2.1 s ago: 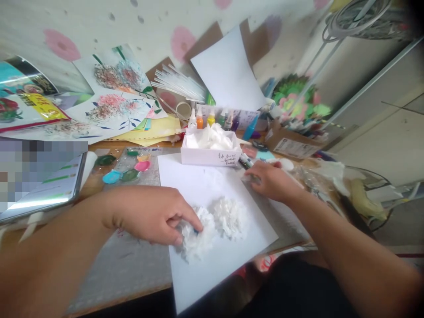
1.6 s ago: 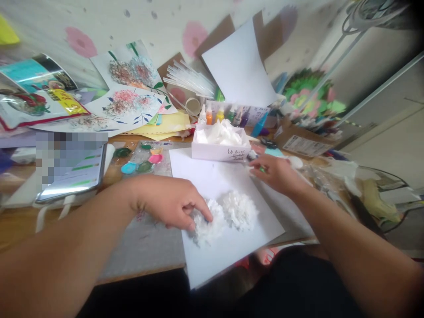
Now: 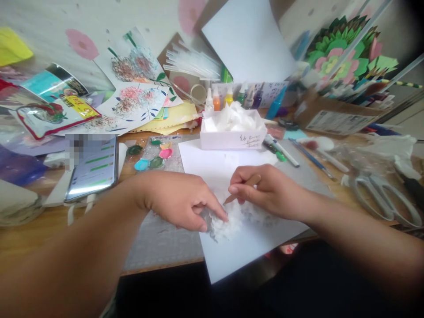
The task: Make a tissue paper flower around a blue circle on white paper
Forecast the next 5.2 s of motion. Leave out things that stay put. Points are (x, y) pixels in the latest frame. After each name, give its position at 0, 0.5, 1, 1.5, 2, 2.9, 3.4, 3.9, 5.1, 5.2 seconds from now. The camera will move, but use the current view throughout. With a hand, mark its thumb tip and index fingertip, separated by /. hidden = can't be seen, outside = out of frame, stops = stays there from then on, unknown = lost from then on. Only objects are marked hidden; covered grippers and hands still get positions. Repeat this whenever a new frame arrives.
wooden pencil-like stick: (242, 189) (237, 190) (246, 197) (255, 205) hidden hidden hidden (252, 188) (250, 201) (252, 198)
left hand: (201, 229)/(228, 223) (203, 222)/(226, 218) (204, 214)/(222, 208) (206, 227)/(227, 215) (203, 231)/(230, 217) (202, 237)/(228, 224) (204, 241)/(233, 227) (205, 240)/(232, 229) (206, 220)/(220, 218) (206, 220)/(223, 216)
right hand: (227, 192)/(236, 200) (222, 194)/(228, 203) (232, 201)/(236, 208) (240, 210)/(242, 218) (258, 158)/(254, 164) (237, 206)/(242, 209) (235, 196)/(234, 198) (237, 189)/(242, 202) (237, 204)/(236, 212) (238, 199)/(237, 207)

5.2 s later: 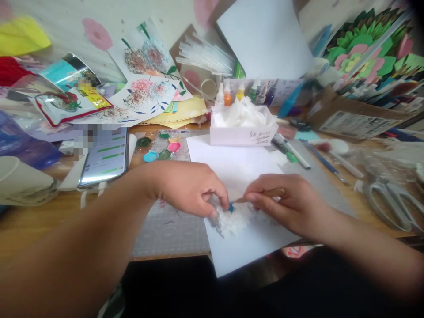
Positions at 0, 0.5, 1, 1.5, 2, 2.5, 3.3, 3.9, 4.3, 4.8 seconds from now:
wooden pencil-like stick: (261, 196) (266, 206) (261, 203) (283, 187) hidden hidden (252, 208) (245, 211) (250, 205) (254, 202)
small white tissue square: hidden hidden hidden hidden hidden (239, 207) (229, 212) (223, 215) hidden hidden
left hand: (213, 214)/(229, 212) (217, 214)/(231, 206) (217, 210)/(229, 207) (215, 209)/(231, 206) (214, 207)/(232, 205) (213, 209)/(231, 203) (211, 208)/(232, 203) (211, 205)/(232, 205) (212, 206)/(231, 206) (217, 207)/(223, 208)
right hand: (247, 196)/(245, 204) (254, 211)/(253, 219) (253, 207)/(249, 213) (278, 175)/(279, 192) (252, 166)/(254, 164) (246, 204)/(256, 203) (257, 197)/(264, 217) (236, 209)/(251, 223) (253, 200)/(258, 215) (259, 194)/(262, 211)

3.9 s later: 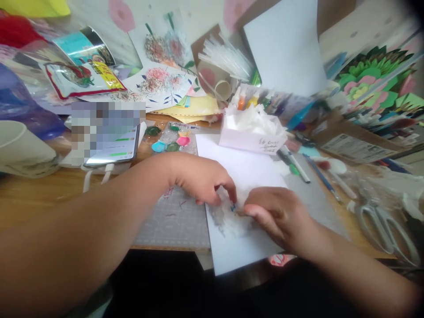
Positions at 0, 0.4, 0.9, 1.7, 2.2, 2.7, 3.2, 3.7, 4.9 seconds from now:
wooden pencil-like stick: (255, 212) (262, 207) (265, 205) (262, 202) (260, 206) (260, 202) (260, 197) (261, 202) (273, 196)
left hand: (217, 202)/(237, 206) (219, 204)/(236, 207) (224, 205)/(228, 207) (224, 206)/(234, 207) (232, 202)/(233, 208) (230, 196)/(233, 203) (229, 202)/(234, 210) (227, 200)/(229, 202) (234, 205)/(230, 209)
right hand: (249, 209)/(258, 225) (267, 202)/(268, 218) (272, 198)/(270, 215) (261, 194)/(264, 213) (259, 196)/(264, 215) (260, 203)/(258, 210) (254, 193)/(253, 203) (263, 192)/(266, 212) (270, 186)/(267, 205)

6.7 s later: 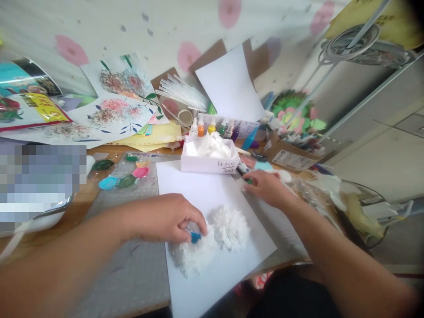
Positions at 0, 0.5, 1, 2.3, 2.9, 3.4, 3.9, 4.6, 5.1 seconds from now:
wooden pencil-like stick: hidden hidden hidden (239, 223) (206, 241) (214, 231) (224, 242) hidden hidden
small white tissue square: hidden hidden (221, 186) (199, 241) (195, 245) hidden hidden hidden hidden
small white tissue square: hidden hidden hidden hidden hidden hidden hidden (215, 198) (192, 237)
left hand: (187, 238)/(204, 238) (185, 240)/(204, 238) (187, 242)/(205, 239) (185, 240)/(207, 230) (188, 243)/(204, 234) (190, 246)/(205, 233) (194, 246)/(205, 236) (193, 249)/(205, 237) (183, 245)/(200, 239)
right hand: (246, 185)/(244, 179) (249, 180)/(252, 184) (228, 188)/(226, 191) (237, 197)/(221, 220) (199, 229)/(209, 247) (217, 217)/(218, 238) (224, 219)/(233, 243) (222, 198)/(225, 199) (203, 235)/(209, 240)

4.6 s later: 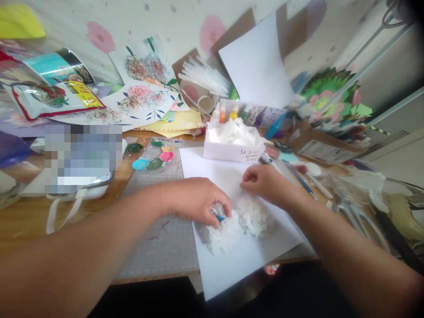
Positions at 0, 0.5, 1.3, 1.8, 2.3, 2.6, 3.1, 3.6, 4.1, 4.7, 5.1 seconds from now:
wooden pencil-like stick: hidden hidden (229, 221) (232, 221) (239, 219) (244, 226) hidden hidden hidden hidden hidden
small white tissue square: (237, 185) (218, 219) (217, 218) (216, 219) hidden hidden hidden hidden hidden hidden hidden
small white tissue square: hidden hidden hidden hidden hidden hidden hidden (245, 190) (231, 218) (235, 209) (231, 233)
left hand: (219, 229)/(229, 220) (209, 224)/(224, 221) (214, 229)/(228, 217) (214, 230)/(226, 218) (214, 230)/(222, 216) (211, 236)/(224, 224) (217, 232)/(216, 227) (215, 242)/(221, 225) (218, 225)/(208, 227) (214, 223)/(208, 220) (215, 221)/(216, 226)
right hand: (245, 185)/(248, 187) (228, 217)/(234, 223) (232, 209)/(235, 227) (236, 207)/(238, 227) (242, 206)/(244, 226) (254, 212)/(252, 234) (258, 176)/(253, 178) (252, 188)/(253, 187) (241, 215)/(244, 218) (242, 207)/(246, 210) (247, 235)/(234, 241)

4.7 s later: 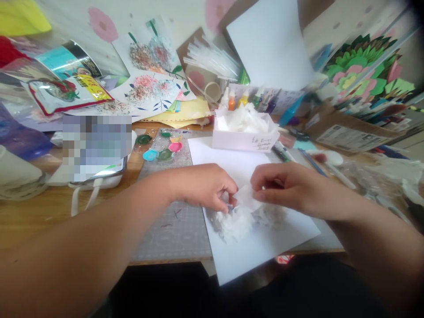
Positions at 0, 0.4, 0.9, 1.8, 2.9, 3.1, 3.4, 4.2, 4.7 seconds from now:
wooden pencil-like stick: hidden hidden hidden (253, 198) (252, 211) (297, 175) hidden hidden hidden
small white tissue square: (247, 198) (244, 221) (236, 217) (232, 209) hidden hidden hidden hidden hidden
left hand: (225, 212)/(219, 208) (226, 210)/(228, 214) (223, 211)/(230, 207) (225, 216)/(230, 204) (225, 216)/(231, 206) (223, 214)/(231, 206) (223, 214)/(230, 207) (220, 223)/(227, 210) (221, 217)/(229, 206)
right hand: (254, 195)/(258, 199) (260, 224)/(247, 230) (243, 209)/(244, 215) (254, 181)/(251, 203) (253, 199)/(260, 220) (294, 157)/(288, 179) (265, 170)/(262, 166) (260, 166)/(258, 160) (265, 163)/(265, 162)

